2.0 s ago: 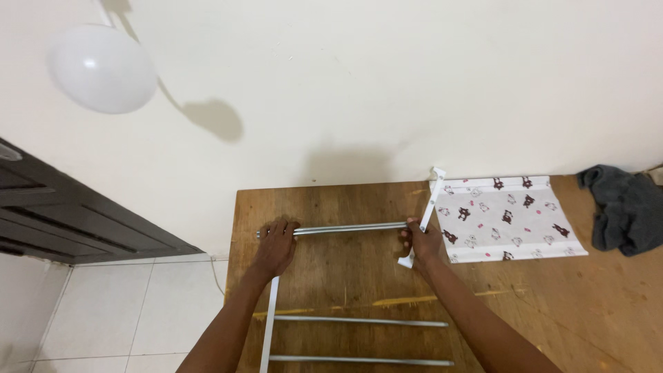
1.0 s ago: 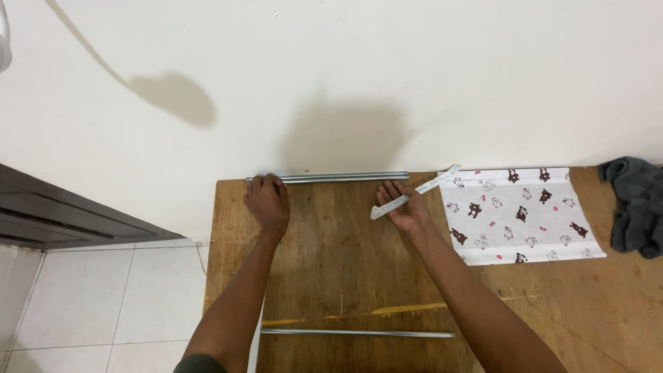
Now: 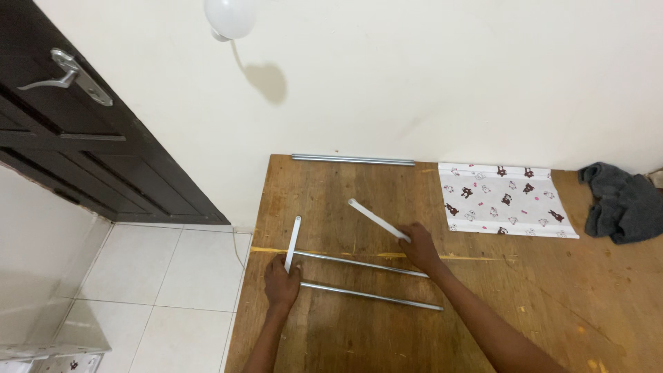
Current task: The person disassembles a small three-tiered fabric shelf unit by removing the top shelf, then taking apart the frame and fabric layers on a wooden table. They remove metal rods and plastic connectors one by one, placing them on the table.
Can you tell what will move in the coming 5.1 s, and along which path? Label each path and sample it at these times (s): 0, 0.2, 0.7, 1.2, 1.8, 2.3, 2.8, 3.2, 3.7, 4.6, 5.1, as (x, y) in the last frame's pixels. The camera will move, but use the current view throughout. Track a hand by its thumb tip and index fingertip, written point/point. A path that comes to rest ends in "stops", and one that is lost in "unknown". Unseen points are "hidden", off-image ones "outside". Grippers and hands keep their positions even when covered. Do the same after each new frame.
white plastic connector bar: (387, 226) (380, 199) (368, 179) (365, 177) (344, 197) stops
white plastic connector bar: (289, 259) (291, 262) (294, 276) (293, 277) (296, 280) (292, 274) (292, 269) (260, 267) (297, 277) (307, 278) (305, 278)
metal rod: (362, 263) (369, 261) (378, 253) (376, 255) (387, 310) (410, 359) (430, 356) (458, 350) (414, 372) (433, 370) (432, 357)
metal rod: (371, 296) (372, 291) (375, 279) (373, 282) (359, 359) outside outside outside outside outside outside
left hand: (298, 266)/(285, 257) (300, 264)/(287, 256) (298, 256)/(296, 257) (299, 258)/(297, 263) (301, 269)/(303, 280) (294, 267)/(297, 293) (293, 263)/(299, 286) (261, 262)/(268, 286) (293, 259)/(311, 272) (331, 294)/(319, 300) (327, 298)/(314, 299)
right hand: (398, 238)/(395, 228) (390, 205)/(388, 197) (376, 184)/(375, 176) (373, 184)/(373, 174) (328, 276)/(333, 282) (326, 290)/(325, 279) (330, 288)/(327, 269) (359, 284)/(366, 285) (337, 314)/(354, 317) (338, 315)/(370, 317) (340, 315)/(372, 312)

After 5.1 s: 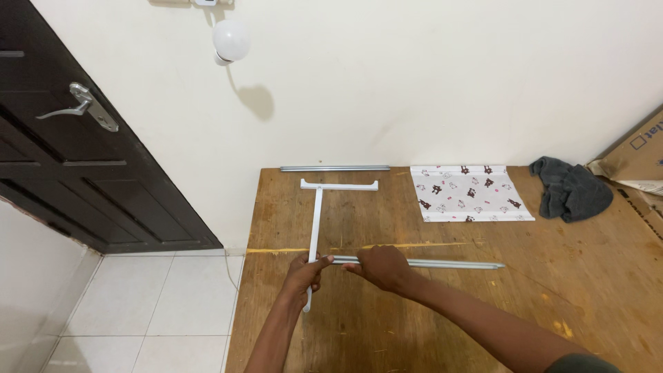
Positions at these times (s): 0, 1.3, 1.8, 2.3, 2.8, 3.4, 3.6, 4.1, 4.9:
white plastic connector bar: (313, 247) (339, 198) (341, 194) (342, 195) (343, 193) (343, 193) (353, 193) stops
metal rod: (416, 263) (425, 226) (418, 219) (417, 218) (416, 217) (412, 211) (409, 208) (400, 185) (349, 171)
metal rod: (414, 264) (422, 229) (416, 222) (415, 221) (414, 219) (410, 213) (407, 215) (398, 189) (347, 177)
left hand: (333, 257)/(321, 260) (329, 199)/(332, 192) (331, 198)/(338, 188) (331, 198)/(339, 188) (338, 204)/(343, 198) (335, 205)/(343, 193) (335, 201)/(345, 192) (330, 179)/(336, 183) (287, 172)/(293, 173)
right hand: (344, 268)/(371, 269) (383, 228)/(389, 224) (375, 223)/(381, 220) (374, 221)/(379, 220) (373, 218)/(379, 217) (369, 211)/(376, 210) (369, 210)/(374, 209) (367, 193)/(357, 181) (413, 162)/(408, 164)

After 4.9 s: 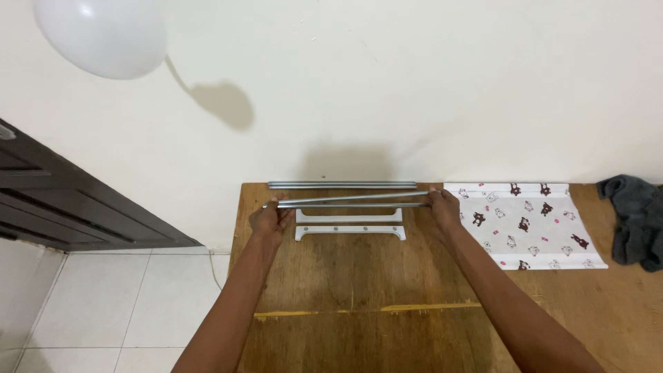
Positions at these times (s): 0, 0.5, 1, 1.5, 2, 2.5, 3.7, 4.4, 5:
metal rod: (352, 197) (348, 186) (349, 183) (351, 190) (351, 190) (351, 190) (351, 190) hidden hidden
metal rod: (349, 205) (346, 190) (348, 188) (347, 189) (352, 199) (352, 199) (352, 199) hidden hidden
left hand: (274, 199)/(282, 199) (279, 186)/(274, 188) (276, 191)/(269, 187) (276, 191)/(270, 190) (285, 264)/(287, 256) (345, 360)/(320, 323) unknown
right hand: (432, 189)/(425, 190) (422, 186)/(427, 184) (421, 189)/(426, 182) (420, 190)/(426, 188) (421, 249)/(428, 236) (495, 313)/(497, 269) outside unknown

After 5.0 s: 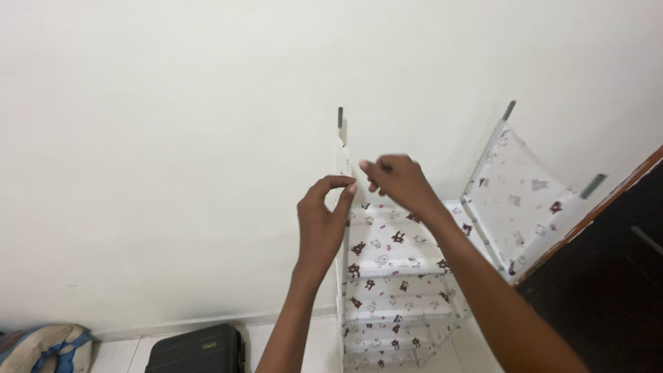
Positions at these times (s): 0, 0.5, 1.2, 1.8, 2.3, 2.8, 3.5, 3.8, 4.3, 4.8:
bear-print fabric panel: (346, 171) (340, 192) (349, 122) (363, 62) (431, 86) (459, 187) outside outside hidden hidden
left hand: (351, 191)/(349, 189) (358, 193)/(358, 192) (361, 171)/(346, 133) (360, 130)/(358, 104) (349, 140)/(340, 122) (370, 173)/(362, 146) outside outside outside unknown
right hand: (363, 165)/(376, 185) (345, 169)/(361, 175) (349, 74)/(347, 85) outside/(381, 3) (485, 38)/(459, 38) (551, 174)/(529, 170) outside unknown

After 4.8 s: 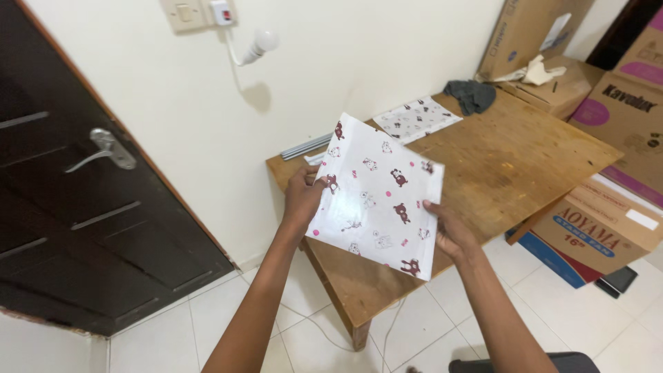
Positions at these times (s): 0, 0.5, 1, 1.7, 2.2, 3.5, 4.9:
bear-print fabric panel: (377, 197) (482, 168) (491, 183) (502, 178) (491, 171) (561, 144) hidden
left hand: (327, 178)/(326, 172) (434, 160)/(422, 161) (448, 163)/(439, 160) (473, 151)/(468, 147) (485, 185)/(469, 170) (466, 144)/(425, 146) outside
right hand: (427, 206)/(418, 204) (530, 170)/(533, 170) (540, 190)/(542, 195) (536, 198)/(536, 203) (521, 191)/(524, 199) (499, 106)/(481, 93) outside

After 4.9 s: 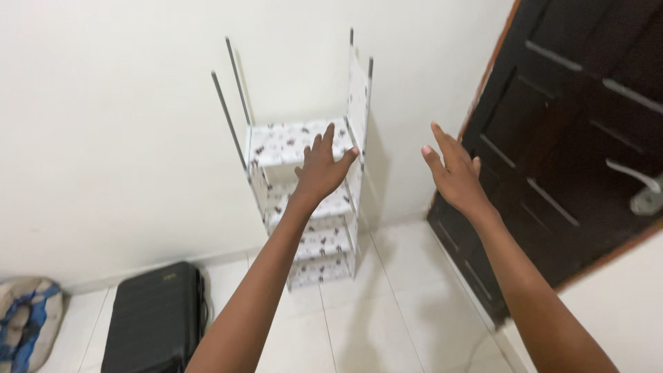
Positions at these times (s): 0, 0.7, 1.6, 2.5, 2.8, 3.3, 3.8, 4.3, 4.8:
bear-print fabric panel: (358, 104) (358, 104) (365, 99) (380, 35) outside (444, 26) (467, 69) (473, 113) (492, 157)
left hand: (356, 152)/(331, 122) (332, 102)/(328, 79) (336, 155)/(344, 136) (373, 68)/(372, 74) (379, 42)/(382, 46) (395, 29)/(383, 8) (441, 54)/(448, 47) (440, 63)/(444, 57) (443, 102)/(446, 94)
right hand: (423, 148)/(434, 125) (361, 46)/(371, 38) (371, 60)/(376, 61) outside outside (490, 3)/(485, 14) (523, 63)/(513, 66) (509, 130)/(493, 126) (516, 177)/(535, 182)

